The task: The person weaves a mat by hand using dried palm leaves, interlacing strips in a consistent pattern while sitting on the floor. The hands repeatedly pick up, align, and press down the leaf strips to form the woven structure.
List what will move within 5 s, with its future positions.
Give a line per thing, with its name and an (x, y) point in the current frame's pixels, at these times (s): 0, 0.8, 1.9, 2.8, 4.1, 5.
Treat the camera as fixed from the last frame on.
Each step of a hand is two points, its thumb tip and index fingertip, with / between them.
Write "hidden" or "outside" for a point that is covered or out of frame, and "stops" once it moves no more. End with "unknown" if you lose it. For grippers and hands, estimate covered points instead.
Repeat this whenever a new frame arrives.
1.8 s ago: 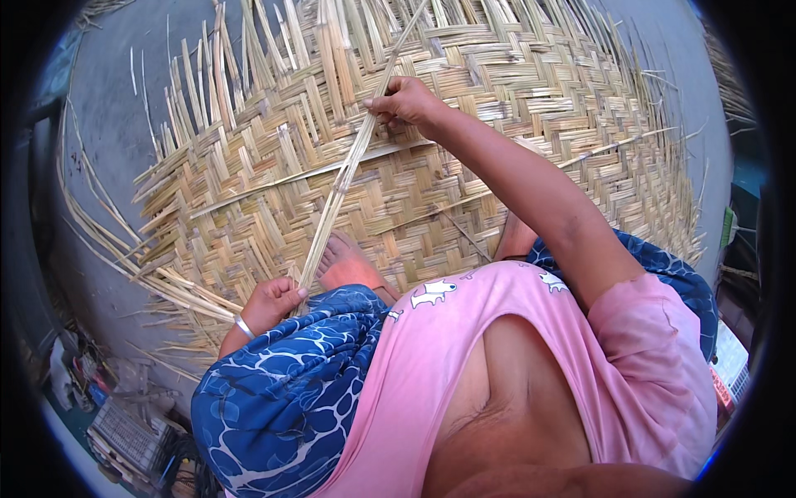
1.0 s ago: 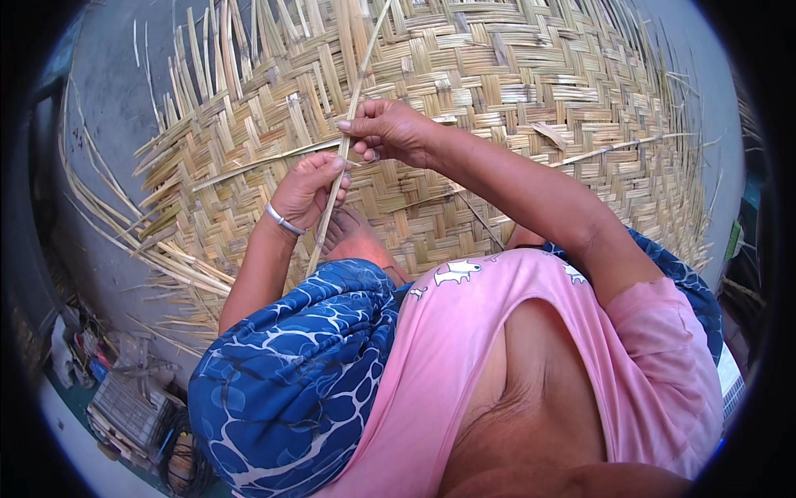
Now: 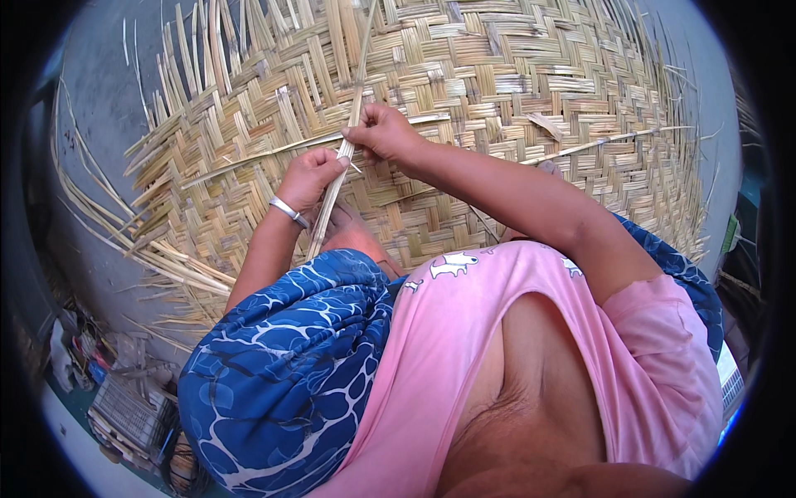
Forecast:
long flat dried palm leaf strip: (356, 107) (353, 107) (391, 66) outside (454, 4) (498, 4)
left hand: (346, 160)/(343, 168) (330, 197)/(323, 203) (277, 193)/(270, 197) outside (335, 1)/(321, 5) outside
right hand: (345, 132)/(356, 133) (340, 119)/(348, 119) outside outside (533, 1)/(531, 7) outside

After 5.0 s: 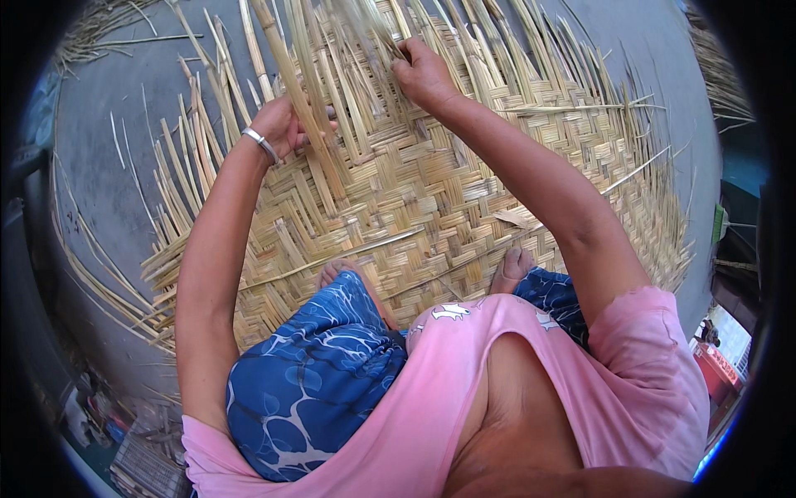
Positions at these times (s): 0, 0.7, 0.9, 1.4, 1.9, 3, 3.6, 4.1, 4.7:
long flat dried palm leaf strip: (460, 107) (470, 107) (473, 110) (475, 107) (385, 83) (311, 144) (307, 137) (288, 151) (300, 141)
left hand: (309, 83)/(322, 100) (364, 64)/(359, 78) (363, 71)/(361, 81) (352, 51)/(367, 60) (232, 66)/(244, 69) (249, 169)/(256, 173) (247, 159)/(257, 163) (241, 165)/(251, 160) (271, 136)/(261, 136)
right hand: (392, 64)/(400, 51) (396, 67)/(397, 57) (398, 73)/(399, 63) (399, 90)/(388, 75) (400, 84)/(405, 86) (407, 100)/(421, 97) (420, 97)/(436, 92) (306, 148)/(301, 139) (300, 147)/(307, 140)

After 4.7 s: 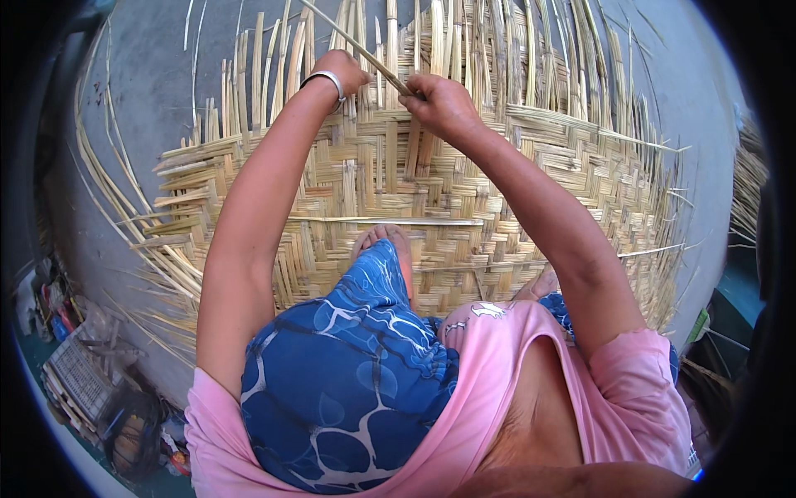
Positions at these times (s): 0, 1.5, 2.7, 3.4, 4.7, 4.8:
long flat dried palm leaf strip: (405, 95) (388, 100) (410, 105) (408, 105) (417, 105) (417, 105)
left hand: (367, 79)/(355, 74) (340, 90)/(341, 83) (278, 125)/(281, 116) (293, 93)/(284, 89) (332, 70)/(326, 71) (327, 71)/(327, 71)
right hand: (405, 100)/(411, 97) (403, 101)/(404, 96) (339, 118)/(333, 106) (339, 101)/(348, 100) (346, 97)/(359, 103) (346, 97)/(358, 104)

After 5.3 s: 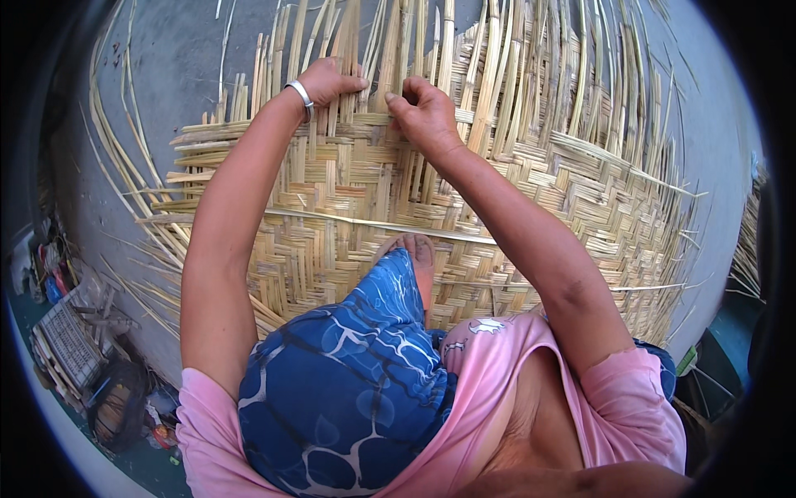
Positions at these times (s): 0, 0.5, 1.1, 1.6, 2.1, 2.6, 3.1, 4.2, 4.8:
long flat dried palm leaf strip: (463, 116) (455, 116) (454, 116) (448, 118) (439, 124) (451, 123) stops
left hand: (366, 82)/(362, 77) (363, 80)/(365, 72) (309, 102)/(311, 94) (269, 112)/(268, 105) (267, 100)/(270, 94) (301, 78)/(298, 73) (314, 78)/(304, 70) (311, 79)/(314, 78) (290, 81)/(295, 72)
right hand: (392, 95)/(403, 104) (382, 101)/(386, 94) (386, 108)/(380, 99) (364, 115)/(358, 110) (317, 105)/(324, 103) (324, 98)/(328, 96) (324, 99)/(333, 97) (329, 97)/(338, 95) (321, 105)/(323, 102)

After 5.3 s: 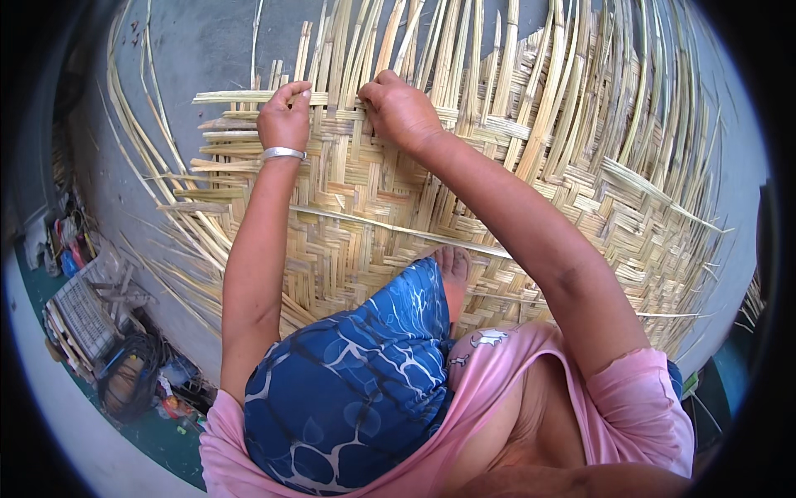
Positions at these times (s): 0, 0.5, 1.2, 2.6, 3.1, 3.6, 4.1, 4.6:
long flat dried palm leaf strip: (498, 127) (493, 125) (555, 159) stops
narrow dried palm leaf strip: hidden hidden hidden (618, 32) (617, 47) (618, 51) (631, 46) (683, 135)
broad tan dried palm leaf strip: hidden hidden hidden hidden (649, 53) (647, 76) (649, 72) (673, 89)
left hand: (306, 91)/(305, 84) (300, 103)/(298, 94) (318, 158)/(312, 131) (608, 140)/(602, 147) (606, 136)/(599, 144) (606, 134)/(598, 143) (614, 147)/(603, 149) (658, 98)/(647, 95)
right hand: (376, 110)/(370, 103) (372, 121)/(369, 119) (559, 44)/(549, 33) (648, 100)/(643, 84) (644, 78)/(639, 77) (632, 124)/(629, 120) (638, 126)/(634, 117) (654, 128)/(652, 137)

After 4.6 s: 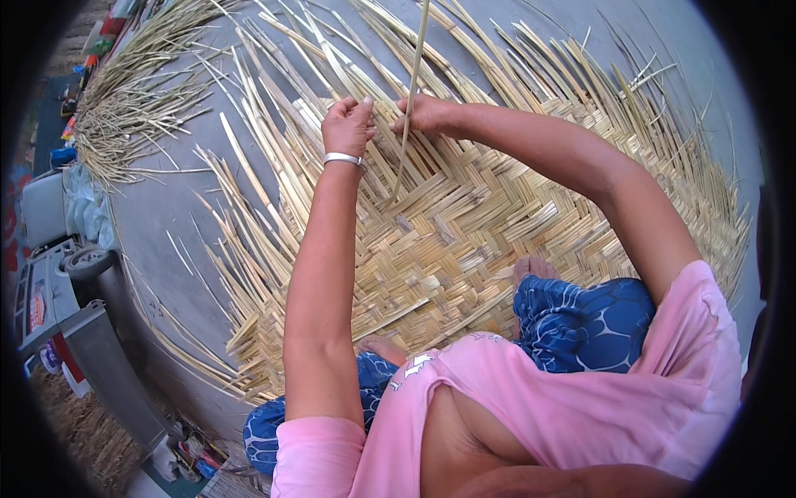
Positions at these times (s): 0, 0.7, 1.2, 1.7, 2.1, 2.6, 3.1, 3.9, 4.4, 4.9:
narrow dried palm leaf strip: (414, 81) (457, 59) (418, 81) (437, 94) (413, 103) (410, 108) (410, 119) (407, 123) (362, 99) (335, 107)
broad tan dried palm leaf strip: (354, 81) (263, 68) (328, 62) (336, 58) (341, 68) (358, 65) (361, 79) (358, 74) (339, 59) (357, 58)
left hand: (367, 99)/(366, 105) (364, 106)/(359, 114) (372, 108)/(374, 104) (365, 96)/(365, 90) (365, 94)/(354, 100) (384, 110)/(382, 112) (419, 162)/(417, 161) (415, 152)/(416, 160) (383, 165)/(380, 166) (404, 158)/(402, 153)
right hand: (382, 129)/(396, 129) (395, 151)/(390, 148) (390, 129)/(398, 133) (399, 129)/(404, 134) (394, 147)/(404, 139) (403, 137)/(405, 125) (401, 134)/(403, 124) (403, 128)/(392, 116) (392, 130)/(393, 126) (406, 135)/(404, 134)

